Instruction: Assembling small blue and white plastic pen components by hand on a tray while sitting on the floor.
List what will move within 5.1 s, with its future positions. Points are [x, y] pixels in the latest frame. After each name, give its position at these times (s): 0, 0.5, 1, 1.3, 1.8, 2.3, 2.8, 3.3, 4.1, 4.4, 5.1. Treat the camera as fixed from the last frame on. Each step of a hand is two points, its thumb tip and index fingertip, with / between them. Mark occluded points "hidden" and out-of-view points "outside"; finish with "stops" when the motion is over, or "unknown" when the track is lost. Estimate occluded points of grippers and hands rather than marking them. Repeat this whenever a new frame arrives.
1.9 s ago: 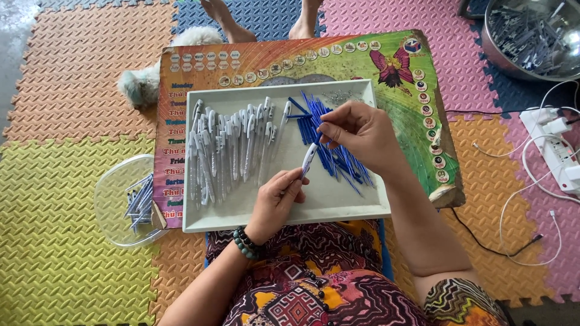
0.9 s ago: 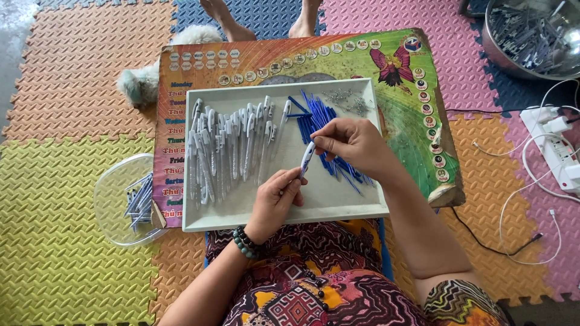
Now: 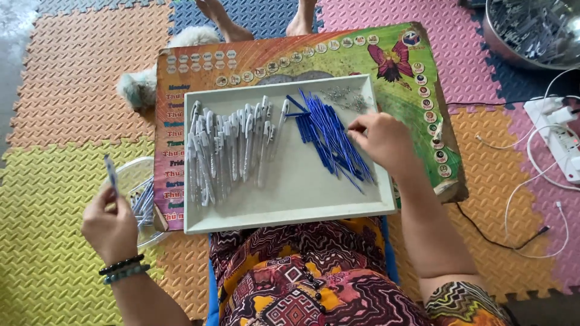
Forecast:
white and clear pen barrel: [266, 154] [266, 154] [273, 152] [292, 147] [310, 164] [310, 166] [302, 161] [299, 165] [307, 170] [304, 169] [301, 164]
left hand: [120, 197]/[112, 186] [234, 169]/[236, 162] [265, 175]/[263, 157] [288, 178]/[289, 159] [305, 188]/[306, 171] [304, 188]/[305, 172] [303, 185]/[301, 169] [301, 184]/[298, 168] [303, 187]/[303, 172] [303, 186]/[302, 171] [302, 185]/[299, 170]
right hand: [353, 133]/[351, 129] [350, 142]/[355, 138] [354, 137]/[357, 130] [349, 127]/[350, 115] [322, 139]/[323, 129] [322, 143]/[322, 134] [326, 136]/[327, 126] [333, 130]/[332, 116] [341, 113]/[350, 102] [322, 138]/[319, 128] [347, 123]/[349, 120]

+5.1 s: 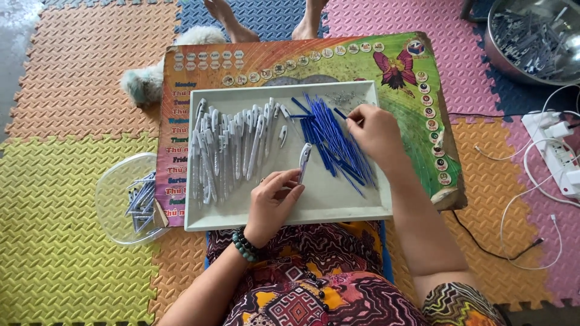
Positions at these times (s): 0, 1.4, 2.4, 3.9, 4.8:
white and clear pen barrel: [303, 164] [300, 163] [310, 165] [309, 164] [148, 131]
short blue pen plunger: [343, 115] [317, 164] [325, 131] [320, 144] hidden
left hand: [302, 185]/[299, 169] [301, 185]/[298, 169] [303, 189]/[302, 173] [302, 187]/[304, 174] [180, 172]/[164, 159]
right hand: [348, 124]/[350, 122] [325, 170]/[319, 164] [325, 140]/[326, 118] [323, 140]/[315, 138] [348, 113]/[348, 104]

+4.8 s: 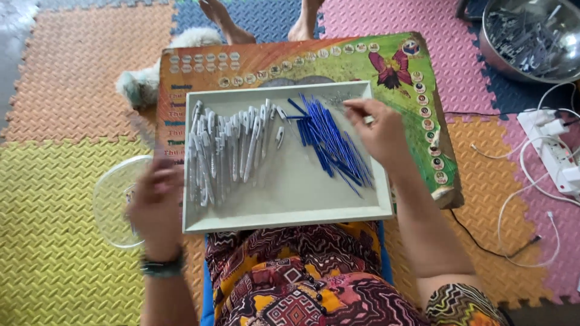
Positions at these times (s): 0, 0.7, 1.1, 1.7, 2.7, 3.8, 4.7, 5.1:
white and clear pen barrel: [276, 149] [276, 149] [276, 149] [275, 151] [268, 171] [293, 167] [297, 169] [303, 173]
left hand: [178, 174]/[162, 162] [139, 166]/[129, 157] [274, 166]/[267, 153] [275, 161]/[263, 161] [265, 180]/[264, 164] [296, 178]/[293, 165] [297, 179]/[295, 166] [301, 182]/[300, 169]
right hand: [344, 113]/[344, 103] [353, 115]/[353, 111] [338, 119]/[343, 114] [344, 111]/[344, 109] [338, 125]/[340, 122] [353, 131]/[343, 119] [332, 122]/[336, 113] [309, 150]/[311, 142]

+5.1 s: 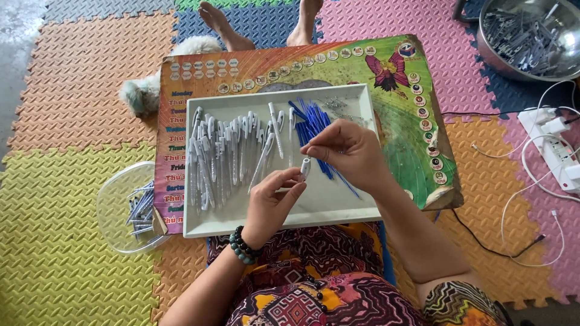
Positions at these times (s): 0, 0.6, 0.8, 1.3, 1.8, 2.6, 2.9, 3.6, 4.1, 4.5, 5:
white and clear pen barrel: [304, 174] [294, 171] [291, 174] [296, 178] stops
thin blue ink refill: hidden hidden [325, 150] [323, 130] [315, 129] hidden hidden hidden hidden hidden hidden
short blue pen plunger: hidden hidden hidden hidden hidden [313, 151] [316, 147] [305, 139] [306, 146] [304, 151] [302, 154]
left hand: [302, 183]/[301, 170] [294, 179]/[293, 165] [289, 181]/[287, 163] [292, 187]/[294, 169] stops
right hand: [309, 151]/[311, 143] [331, 158]/[330, 155] [327, 149]/[329, 150] [325, 132]/[326, 120] [318, 125]/[330, 93] [312, 159]/[316, 152] [315, 151]/[315, 143] [310, 135]/[306, 122] [311, 140]/[308, 130] [308, 150]/[305, 139] [308, 153]/[302, 150]

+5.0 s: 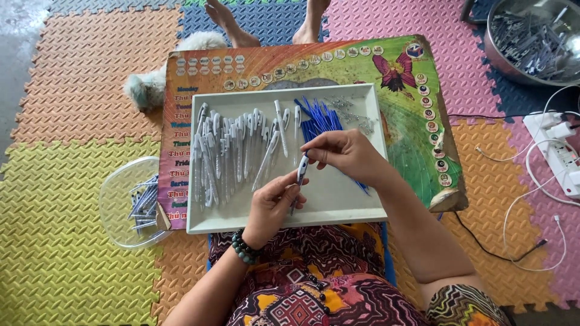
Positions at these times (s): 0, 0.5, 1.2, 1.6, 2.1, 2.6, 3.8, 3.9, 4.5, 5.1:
white and clear pen barrel: [299, 179] [300, 179] [301, 181] [301, 180] [176, 153] hidden hidden hidden hidden hidden
white and clear pen barrel: [266, 158] [266, 158] [266, 158] [266, 158] [266, 158] [266, 158] [311, 175] [311, 176] [303, 174] [312, 184]
thin blue ink refill: hidden hidden hidden hidden hidden hidden hidden hidden [355, 142] [351, 115]
left hand: [296, 187]/[300, 170] [297, 187]/[300, 170] [295, 188]/[301, 170] [298, 188]/[301, 171] [187, 180]/[181, 162] [145, 166]/[136, 157] [309, 186]/[308, 172] [308, 186]/[308, 171] [302, 185]/[303, 168] [308, 200]/[310, 178]
right hand: [311, 153]/[306, 150] [312, 153]/[307, 154] [315, 154]/[308, 153] [312, 153]/[311, 157] [367, 109]/[365, 105] [363, 128]/[366, 128] [320, 150]/[322, 140] [321, 153]/[322, 144] [362, 142]/[366, 145] [350, 114]/[362, 90]

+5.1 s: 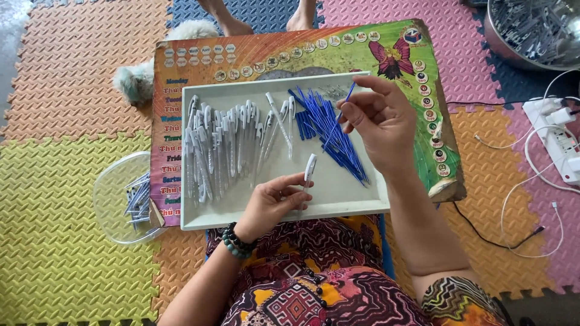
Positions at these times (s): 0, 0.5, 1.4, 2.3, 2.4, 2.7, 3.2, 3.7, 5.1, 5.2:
white and clear pen barrel: [307, 178] [308, 180] [302, 174] [305, 176] [305, 176] [305, 177] [305, 176] [305, 178] [122, 164] [109, 185]
thin blue ink refill: [344, 107] [318, 142] hidden hidden hidden hidden hidden hidden hidden hidden
left hand: [304, 195]/[305, 173] [303, 196]/[307, 175] [299, 191]/[299, 167] [302, 193]/[302, 169] [302, 194]/[303, 169] [302, 194]/[302, 170] [302, 193]/[303, 170] [302, 194]/[304, 171] [136, 184]/[122, 170] [121, 201]/[110, 187]
right hand: [344, 106]/[356, 80] [320, 128]/[326, 106] [321, 138]/[320, 134] [318, 130]/[318, 118] [316, 135]/[315, 122] [317, 138]/[314, 129] [319, 136]/[318, 129] [318, 138]/[318, 132] [368, 110]/[368, 104] [367, 112]/[366, 109]

